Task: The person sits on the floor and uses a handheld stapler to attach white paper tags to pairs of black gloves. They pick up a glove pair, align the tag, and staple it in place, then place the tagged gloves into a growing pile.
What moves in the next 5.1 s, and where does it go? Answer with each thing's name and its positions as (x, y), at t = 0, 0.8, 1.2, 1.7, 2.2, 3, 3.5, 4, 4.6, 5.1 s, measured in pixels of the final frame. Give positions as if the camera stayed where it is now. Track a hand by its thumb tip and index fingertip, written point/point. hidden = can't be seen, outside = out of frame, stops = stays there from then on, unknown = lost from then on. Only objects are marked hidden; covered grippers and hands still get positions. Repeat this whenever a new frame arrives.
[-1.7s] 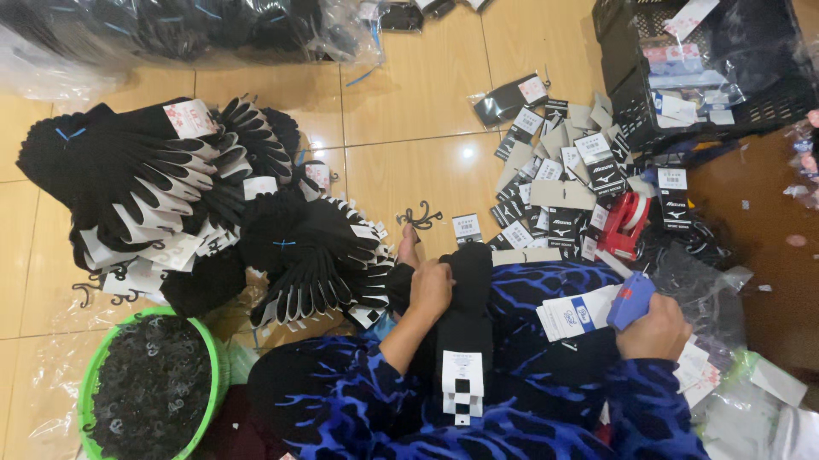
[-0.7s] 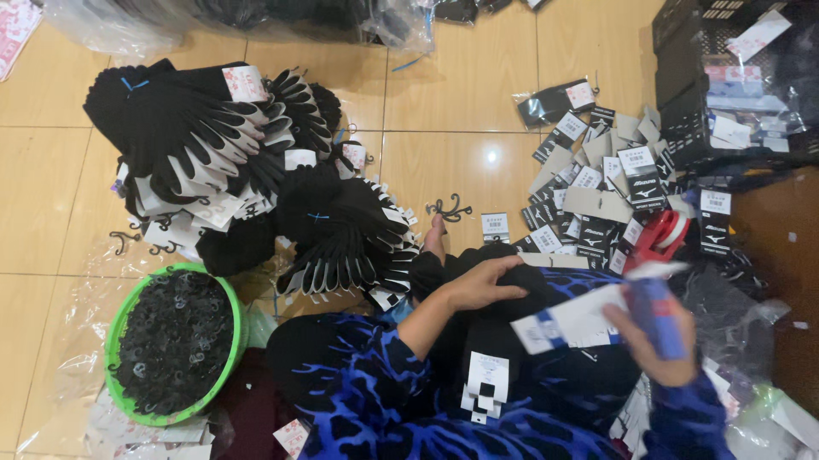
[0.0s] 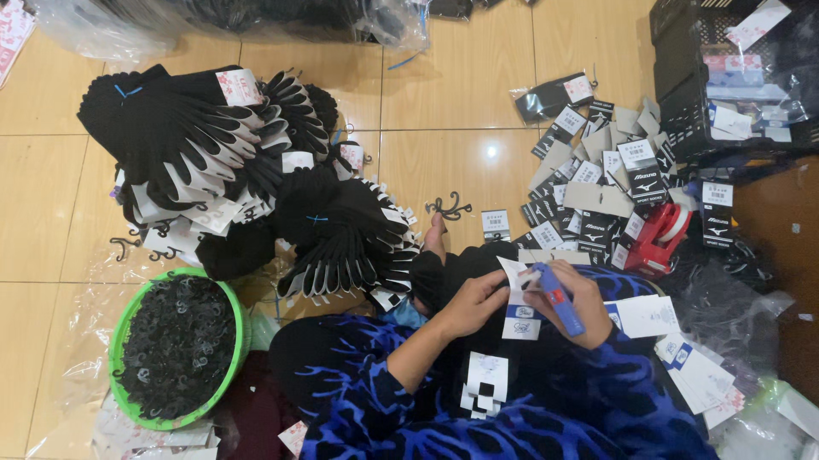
blue tagging gun: (558, 299) (536, 308) (538, 315) (537, 318) (547, 340) (559, 326) (565, 333) (603, 342) (557, 326) (552, 324)
white and blue paper tag: (521, 302) (507, 260) (518, 273) (517, 272) (523, 285) (517, 318) (563, 316) (556, 288) (540, 263) (545, 265)
black glove pair: (493, 307) (494, 302) (501, 318) (501, 318) (504, 322) (497, 329) (510, 331) (509, 338) (503, 325) (506, 328)
left hand: (516, 283)/(520, 290) (494, 267)/(495, 258) (503, 293)/(506, 272) (512, 295)/(520, 286) (521, 316)/(530, 296) (534, 340)/(537, 324) (546, 361)/(546, 341) (512, 330)/(526, 313) (507, 295)/(505, 273) (509, 310)/(509, 287)
right hand: (520, 295)/(530, 284) (514, 309)/(529, 308) (514, 308)/(527, 317) (509, 317)/(521, 324) (536, 316)/(525, 344) (550, 312)/(556, 307) (540, 313)/(546, 310) (584, 327)/(569, 320) (529, 316)/(533, 332) (528, 318)/(534, 340)

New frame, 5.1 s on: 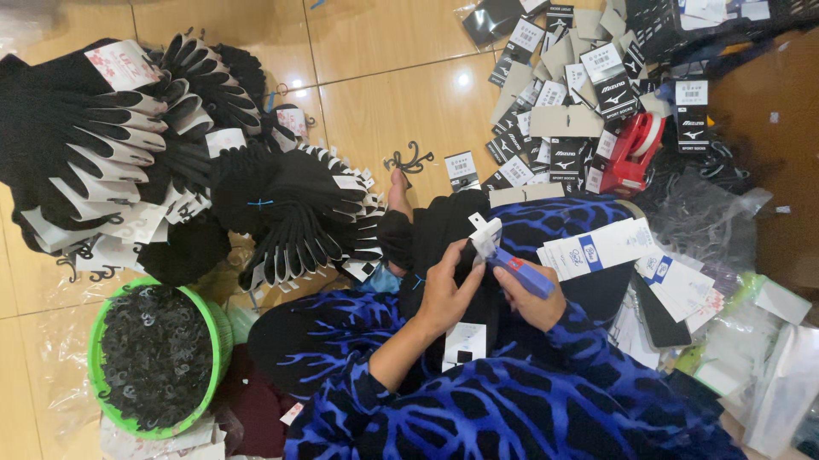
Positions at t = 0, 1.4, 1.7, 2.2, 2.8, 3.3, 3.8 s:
blue tagging gun: (523, 275) (711, 242) (569, 265) (507, 276) (527, 258) (538, 249) (507, 262)
white and blue paper tag: (485, 238) (395, 385) stops
white and blue paper tag: (605, 247) (611, 245) (498, 280) (478, 266) (481, 271) (479, 244) (468, 236)
black glove pair: hidden (481, 237) (479, 261) (460, 274) (467, 285) (466, 277) (462, 279)
left hand: (477, 268)/(474, 244) (496, 241)/(482, 209) (490, 266)/(499, 248) (471, 256)/(479, 243) (478, 254)/(482, 248) (472, 245)/(470, 236) (471, 246)/(471, 226)
right hand: (498, 272)/(507, 293) (654, 239)/(668, 225) (531, 266)/(538, 250) (488, 264)/(492, 250) (488, 268)/(502, 255) (504, 249)/(524, 235) (482, 264)/(498, 266)

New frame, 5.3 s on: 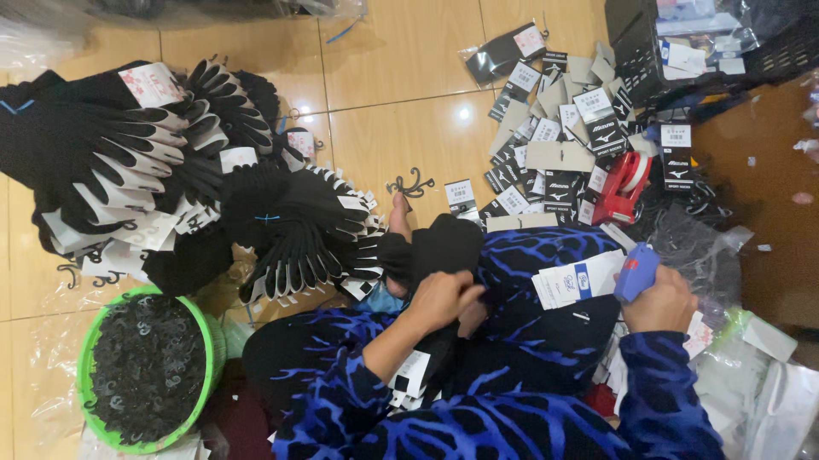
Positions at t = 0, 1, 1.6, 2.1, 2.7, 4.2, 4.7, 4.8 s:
blue tagging gun: (637, 273) (560, 269) (507, 281) (518, 261) (493, 286) (644, 272) (708, 274) (658, 272)
white and blue paper tag: (589, 276) (496, 292) (462, 271) (475, 274) (458, 254) (462, 290) (432, 374) (432, 374)
white and blue paper tag: hidden hidden hidden hidden (592, 274) (592, 274) (617, 257) (562, 283)
black glove pair: (448, 262) (460, 277) (448, 288) (452, 289) (452, 294) (447, 320) hidden hidden
black glove pair: hidden hidden hidden hidden hidden hidden (460, 327) (463, 309)
left hand: (482, 290)/(464, 294) (491, 274)/(480, 248) (461, 269)/(468, 259) (470, 278)/(463, 247) (456, 265)/(455, 244) (450, 273)/(452, 261) (460, 338)/(469, 325) (470, 319)/(474, 301)
right hand: (618, 277)/(648, 278) (527, 275)/(533, 259) (476, 270)/(483, 264) (485, 273)/(499, 256) (469, 288)/(483, 288) (626, 275)/(648, 277) (657, 260)/(669, 238) (611, 268)/(624, 262)

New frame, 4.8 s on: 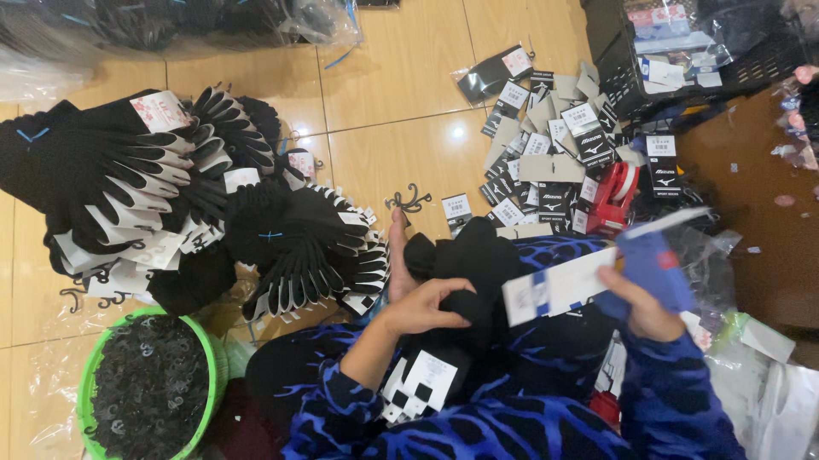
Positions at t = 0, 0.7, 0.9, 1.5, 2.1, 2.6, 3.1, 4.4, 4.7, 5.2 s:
blue tagging gun: (650, 272) (518, 303) (525, 294) (529, 287) (507, 302) (508, 305) (576, 296) (637, 276) (518, 276) (521, 288)
white and blue paper tag: (559, 286) (480, 290) (481, 300) (483, 280) (478, 267) (473, 265) (466, 290) (429, 363) stops
white and blue paper tag: hidden hidden hidden hidden (586, 280) (586, 280) (586, 280) (549, 289) (479, 291) (480, 283)
black glove pair: (463, 314) (461, 318) (460, 323) (466, 316) (464, 314) (464, 317) (450, 325) hidden hidden hidden
black glove pair: hidden hidden hidden hidden hidden hidden hidden (468, 283) (461, 295) (461, 307)
left hand: (471, 324)/(474, 306) (470, 287)/(483, 281) (480, 287)/(489, 284) (471, 284)/(469, 276) (470, 284)/(472, 267) (481, 287)/(483, 277) (452, 275)/(461, 252) (480, 285)/(475, 254) (479, 285)/(478, 262) (472, 280)/(472, 273)
right hand: (605, 270)/(617, 264) (488, 291)/(496, 283) (489, 291)/(495, 284) (500, 288)/(518, 273) (484, 301)/(495, 304) (479, 306)/(489, 315) (545, 307)/(550, 308) (592, 279)/(598, 264) (502, 270)/(513, 263) (490, 281)/(500, 275)

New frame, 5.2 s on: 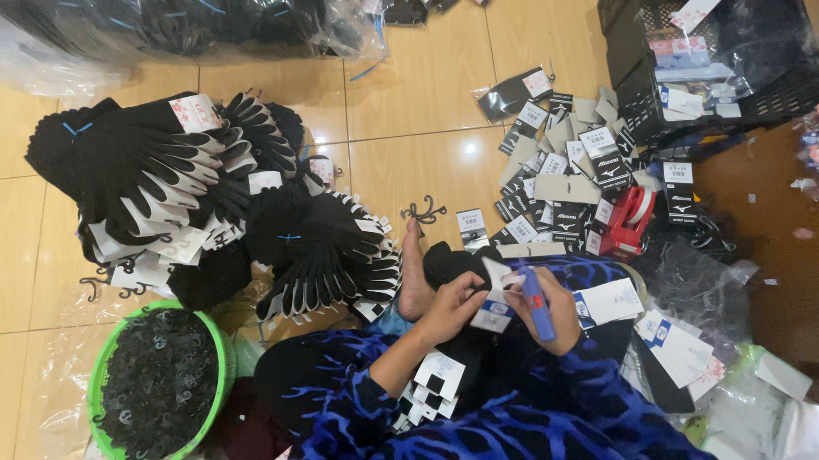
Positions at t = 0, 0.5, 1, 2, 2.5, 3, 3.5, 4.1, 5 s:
blue tagging gun: (535, 304) (536, 295) (507, 314) (529, 322) (633, 301) (627, 305) (691, 300) (517, 303) (533, 288)
white and blue paper tag: (494, 296) (496, 301) (467, 280) (483, 289) (458, 357) stops
white and blue paper tag: hidden hidden (596, 306) (596, 306) (596, 306) (589, 307) (607, 305) (482, 296) (495, 296)
black glove pair: hidden hidden hidden hidden (481, 288) (475, 287) (478, 286) (469, 299) (473, 313)
left hand: (485, 294)/(485, 286) (489, 308)/(490, 285) (466, 286)/(470, 272) (472, 299)/(469, 261) (477, 295)/(461, 282) (466, 290)/(454, 280) (485, 283)/(473, 264) (480, 301)/(469, 263) (485, 303)/(482, 265)
right hand: (504, 295)/(515, 290) (501, 303)/(518, 287) (486, 315)/(501, 320) (506, 311)/(509, 334) (615, 301)/(645, 304) (633, 321)/(648, 301) (648, 299)/(656, 288) (504, 288)/(515, 278) (499, 296)/(517, 279)

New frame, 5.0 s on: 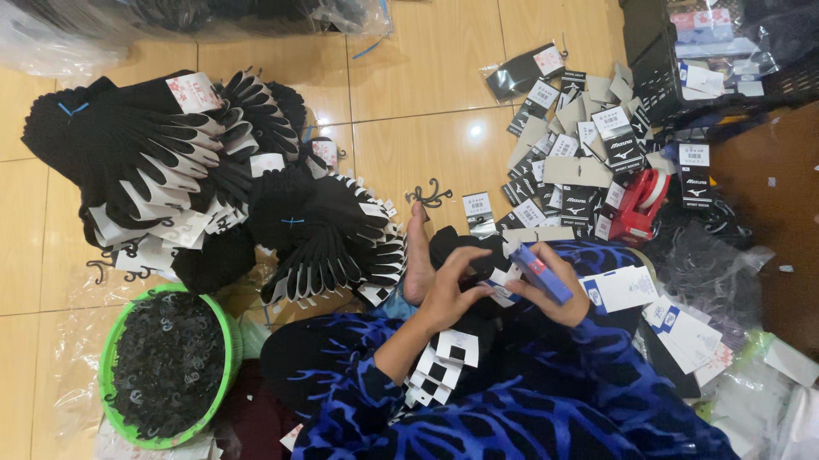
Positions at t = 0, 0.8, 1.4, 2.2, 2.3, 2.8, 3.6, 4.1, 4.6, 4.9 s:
blue tagging gun: (541, 275) (511, 298) (524, 305) (528, 311) (531, 312) (533, 300) (554, 297) (519, 321) (541, 303) (522, 296)
white and blue paper tag: (504, 285) (490, 261) (495, 265) (499, 268) (492, 268) (503, 291) (486, 289) (487, 283) (472, 265) (471, 264)
black glove pair: (480, 300) (477, 304) (482, 310) (488, 313) (484, 312) (489, 322) (478, 322) (475, 318) (474, 304) (475, 304)
left hand: (492, 290)/(490, 251) (480, 278)/(475, 259) (494, 287)/(497, 268) (486, 287)/(496, 270) (478, 281)/(491, 265) (505, 308)/(512, 302) (488, 292)/(493, 297) (490, 291)/(489, 285) (472, 280)/(475, 260) (474, 272)/(458, 256)
right hand: (507, 283)/(525, 265) (483, 302)/(495, 303) (495, 300)/(502, 317) (520, 291)/(508, 319) (518, 304)/(510, 320) (538, 277)/(522, 278) (531, 295)/(524, 286) (503, 321)/(510, 301) (512, 302)/(512, 306) (497, 294)/(501, 304)

